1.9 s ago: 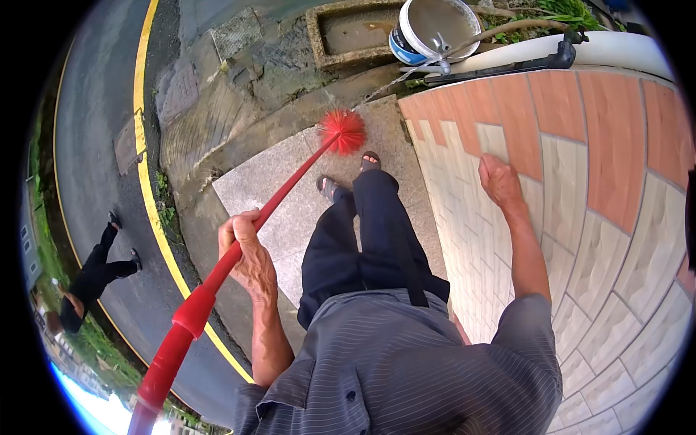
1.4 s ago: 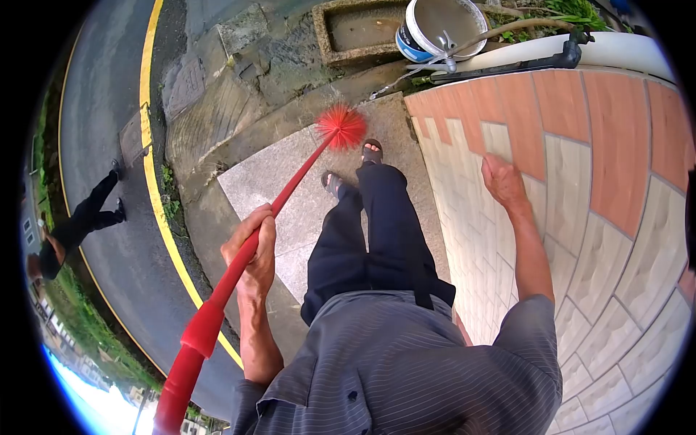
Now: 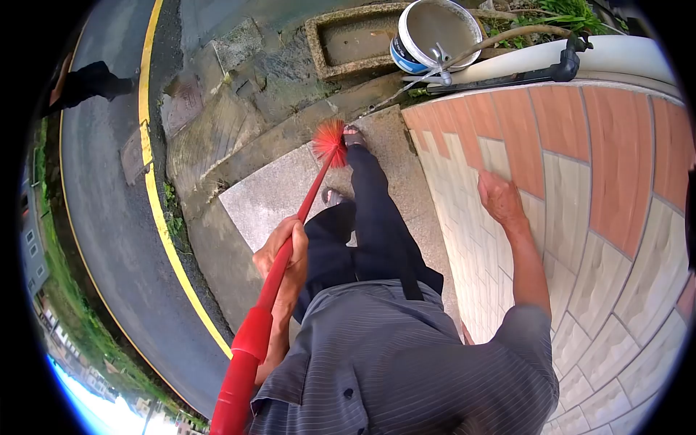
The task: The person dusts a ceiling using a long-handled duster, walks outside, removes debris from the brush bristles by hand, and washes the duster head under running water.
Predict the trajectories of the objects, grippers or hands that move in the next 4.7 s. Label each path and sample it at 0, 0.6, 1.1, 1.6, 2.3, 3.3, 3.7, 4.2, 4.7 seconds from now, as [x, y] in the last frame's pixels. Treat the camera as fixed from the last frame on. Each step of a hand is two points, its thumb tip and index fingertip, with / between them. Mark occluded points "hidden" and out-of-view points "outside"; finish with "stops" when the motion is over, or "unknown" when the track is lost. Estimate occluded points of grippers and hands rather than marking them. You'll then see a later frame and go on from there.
red long-handled duster: [287, 248] [273, 254] [269, 270] [238, 267] [297, 242] [299, 238] [275, 255] [271, 243] [227, 225]
left hand: [299, 226]/[297, 222] [285, 247]/[286, 241] [278, 277]/[283, 270] [261, 233]/[258, 230] [323, 217]/[321, 209] [314, 198]/[314, 193] [296, 213]/[297, 208] [295, 204]/[296, 198] [263, 185]/[261, 183]
right hand: [486, 179]/[488, 182] [483, 180]/[486, 181] [481, 179]/[485, 180] [453, 175]/[453, 174] [370, 209]/[381, 203] [394, 226]/[406, 231] [397, 221]/[407, 227] [387, 211]/[399, 216] [396, 222]/[407, 229]

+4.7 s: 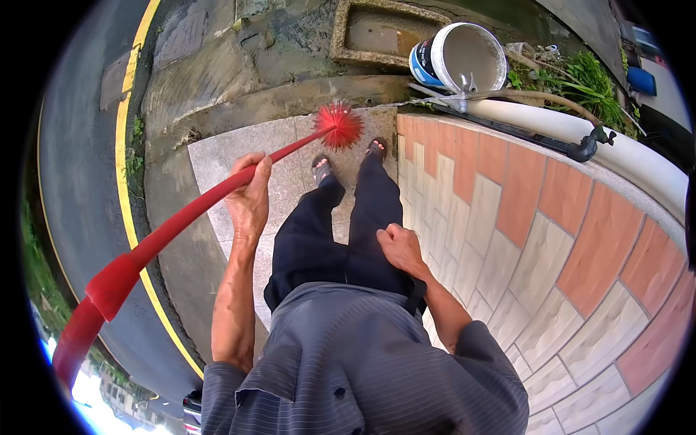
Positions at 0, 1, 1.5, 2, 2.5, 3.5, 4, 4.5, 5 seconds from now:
red long-handled duster: [215, 195] [240, 210] [243, 218] [234, 215] [229, 204] [253, 231] [298, 237] [280, 241] [289, 239]
left hand: [269, 161]/[266, 157] [293, 177]/[292, 173] [292, 178]/[292, 175] [282, 181]/[281, 177] [288, 171]/[283, 166] [321, 176]/[324, 172] [328, 197]/[330, 195] [307, 207]/[311, 205] [298, 224]/[306, 219]
right hand: [383, 230]/[389, 239] [376, 215]/[382, 223] [372, 215]/[382, 222] [381, 207]/[387, 213] [394, 232]/[397, 239] [399, 237]/[402, 243] [383, 212]/[388, 219] [382, 210]/[388, 217] [377, 197]/[386, 202]

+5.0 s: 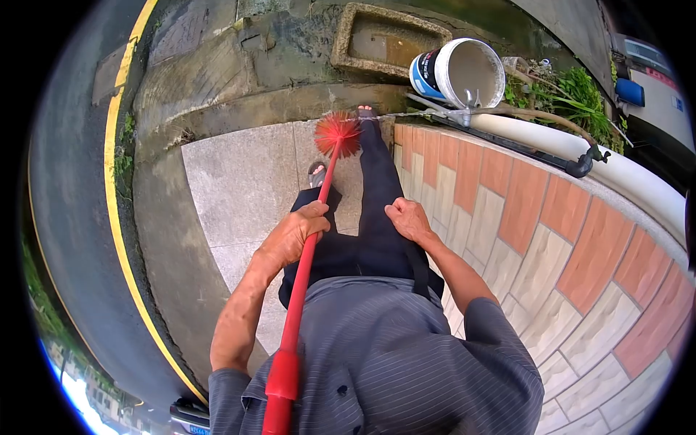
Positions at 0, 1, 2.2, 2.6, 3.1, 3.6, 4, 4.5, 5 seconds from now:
red long-handled duster: [309, 249] [310, 257] [305, 260] [309, 251] [310, 261] [309, 254] [310, 241] [334, 240] [242, 254]
left hand: [319, 234]/[326, 228] [312, 247]/[319, 239] [318, 233]/[324, 223] [322, 225]/[328, 216] [324, 237]/[329, 226] [335, 220]/[338, 213] [315, 256]/[314, 251] [337, 258]/[332, 251] [243, 291]/[238, 284]
right hand: [389, 207]/[396, 212] [384, 203]/[390, 209] [400, 228]/[405, 235] [385, 225]/[390, 232] [393, 229]/[398, 237] [382, 205]/[378, 218] [306, 196]/[309, 200] [332, 194]/[333, 195] [240, 225]/[244, 229]

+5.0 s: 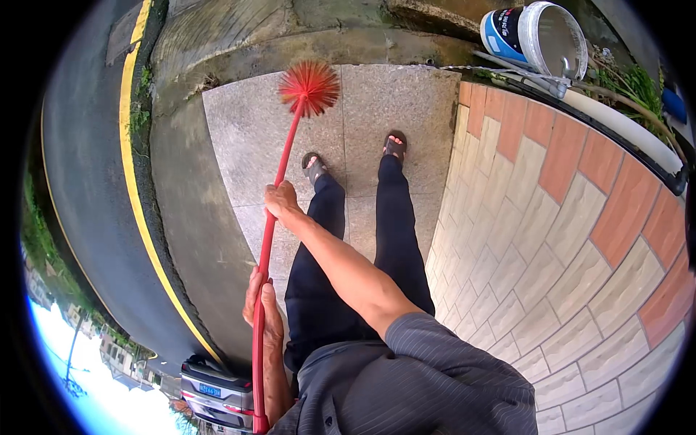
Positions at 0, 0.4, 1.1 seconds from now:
red long-handled duster: [270, 226] [335, 232] [343, 248]
left hand: [269, 284]/[263, 271] [322, 266]/[321, 249] [290, 287]/[274, 289]
right hand: [269, 186]/[274, 191] [353, 175]/[353, 177] [377, 217]/[373, 222]

